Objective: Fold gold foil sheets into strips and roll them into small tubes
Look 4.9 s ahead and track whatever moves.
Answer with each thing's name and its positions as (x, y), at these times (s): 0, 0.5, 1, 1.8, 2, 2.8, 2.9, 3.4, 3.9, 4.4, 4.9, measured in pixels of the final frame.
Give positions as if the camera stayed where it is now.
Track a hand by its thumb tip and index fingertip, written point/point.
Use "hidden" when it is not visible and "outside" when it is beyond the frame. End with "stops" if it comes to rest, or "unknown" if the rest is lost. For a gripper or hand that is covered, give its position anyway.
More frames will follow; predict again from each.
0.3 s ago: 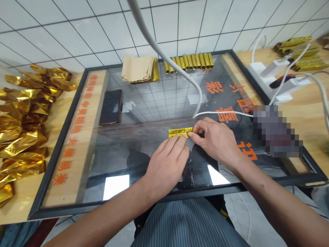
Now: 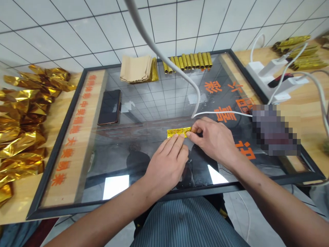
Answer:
folded gold foil strip: (179, 132) (180, 133) (179, 133) (179, 133) (179, 134) (179, 132) (178, 131) (180, 130) (177, 149) (178, 148) (178, 134)
left hand: (185, 157)/(185, 148) (185, 157)/(187, 146) (184, 156)/(186, 148) (185, 158)/(187, 148) (185, 157)/(186, 148) (187, 155)/(186, 147) (188, 154)/(186, 146) (178, 134)/(183, 127) (173, 127)/(175, 126) (168, 136)/(173, 139) (166, 132)/(169, 132)
right hand: (191, 132)/(194, 134) (205, 144)/(190, 135) (205, 142)/(190, 136) (186, 128)/(181, 129) (186, 130)/(181, 133) (194, 129)/(196, 130) (195, 129)/(198, 132) (191, 130)/(194, 132) (185, 131)/(185, 135) (186, 148)/(188, 150) (185, 131)/(183, 132)

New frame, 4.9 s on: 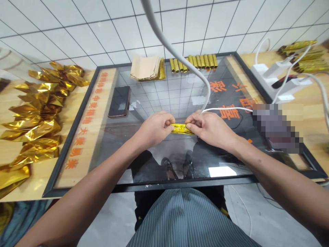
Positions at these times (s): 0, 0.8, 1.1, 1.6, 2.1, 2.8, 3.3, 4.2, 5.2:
left hand: (170, 127)/(174, 127) (170, 122)/(175, 123) (168, 122)/(172, 126) (168, 123)/(173, 126) (169, 124)/(174, 127) (163, 134)/(173, 132) (172, 131)/(172, 136) (171, 130)/(168, 135) (180, 138)/(182, 137)
right hand: (189, 126)/(187, 127) (190, 124)/(187, 126) (191, 123)/(187, 124) (193, 121)/(186, 123) (193, 123)/(187, 125) (197, 136)/(192, 131) (193, 130)/(192, 133) (192, 127)/(195, 130) (191, 128)/(195, 129)

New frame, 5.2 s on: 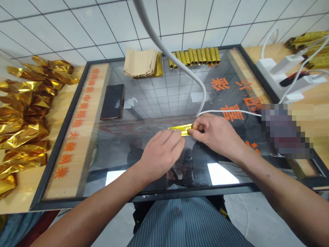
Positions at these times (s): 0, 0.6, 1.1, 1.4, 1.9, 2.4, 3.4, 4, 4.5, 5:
left hand: (180, 142)/(182, 141) (180, 149)/(183, 143) (181, 152)/(185, 144) (182, 151)/(185, 144) (182, 151)/(185, 144) (182, 151)/(186, 144) (182, 141)/(184, 138) (167, 131)/(177, 131) (175, 135)/(178, 134) (174, 133)/(174, 135)
right hand: (192, 130)/(196, 132) (194, 130)/(197, 130) (208, 137)/(197, 136) (192, 124)/(187, 124) (188, 127)/(189, 132) (191, 131)/(185, 131) (197, 122)/(180, 116) (190, 125)/(186, 126) stops

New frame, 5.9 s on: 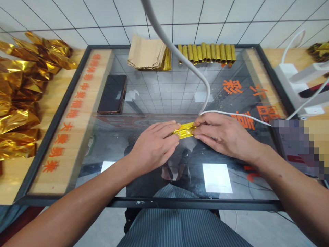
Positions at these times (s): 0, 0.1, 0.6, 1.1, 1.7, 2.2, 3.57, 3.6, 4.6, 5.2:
left hand: (175, 142)/(179, 142) (175, 142)/(180, 140) (174, 136)/(177, 139) (174, 133)/(175, 134) (173, 133)/(174, 135) (170, 131)/(172, 135) (167, 130)/(167, 134) (167, 130)/(167, 134) (178, 148)/(187, 139) (180, 148)/(188, 142)
right hand: (198, 137)/(192, 137) (198, 136)/(191, 136) (194, 132)/(192, 132) (194, 130)/(193, 132) (194, 129)/(193, 132) (194, 128)/(192, 130) (193, 127)/(194, 128) (193, 127)/(194, 128) (198, 123)/(197, 123) (194, 123)/(192, 121)

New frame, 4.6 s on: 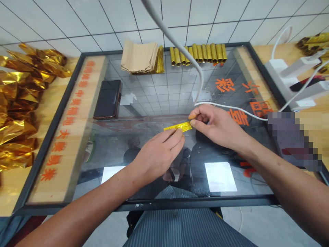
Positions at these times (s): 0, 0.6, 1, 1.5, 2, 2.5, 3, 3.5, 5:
left hand: (174, 148)/(183, 139) (177, 149)/(185, 141) (178, 148)/(185, 141) (173, 150)/(184, 142) (167, 151)/(174, 143) (176, 134)/(171, 138) (172, 138)/(174, 133) (175, 131)/(176, 131) (170, 122)/(168, 126)
right hand: (192, 122)/(191, 123) (189, 123)/(187, 121) (188, 122)/(188, 123) (188, 125)/(189, 125) (188, 125)/(189, 125) (187, 125)/(187, 125) (188, 127)/(187, 124) (186, 131)/(184, 130) (186, 122)/(187, 127)

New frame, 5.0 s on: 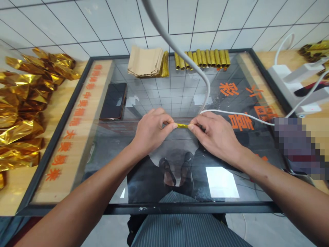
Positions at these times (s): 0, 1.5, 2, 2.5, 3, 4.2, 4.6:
folded gold foil strip: (182, 126) (182, 127) (181, 128) (180, 126) (177, 124) (169, 126) (174, 123)
left hand: (174, 124)/(172, 128) (175, 124)/(175, 124) (175, 126)/(173, 130) (179, 130)/(181, 127) (174, 126)/(173, 130) (173, 132)/(172, 128) (175, 131)/(172, 110)
right hand: (191, 125)/(192, 130) (192, 127)/(191, 127) (189, 128)/(188, 127) (192, 128)/(189, 129) (190, 126)/(185, 128) (179, 129)/(176, 133) (183, 124)/(182, 125)

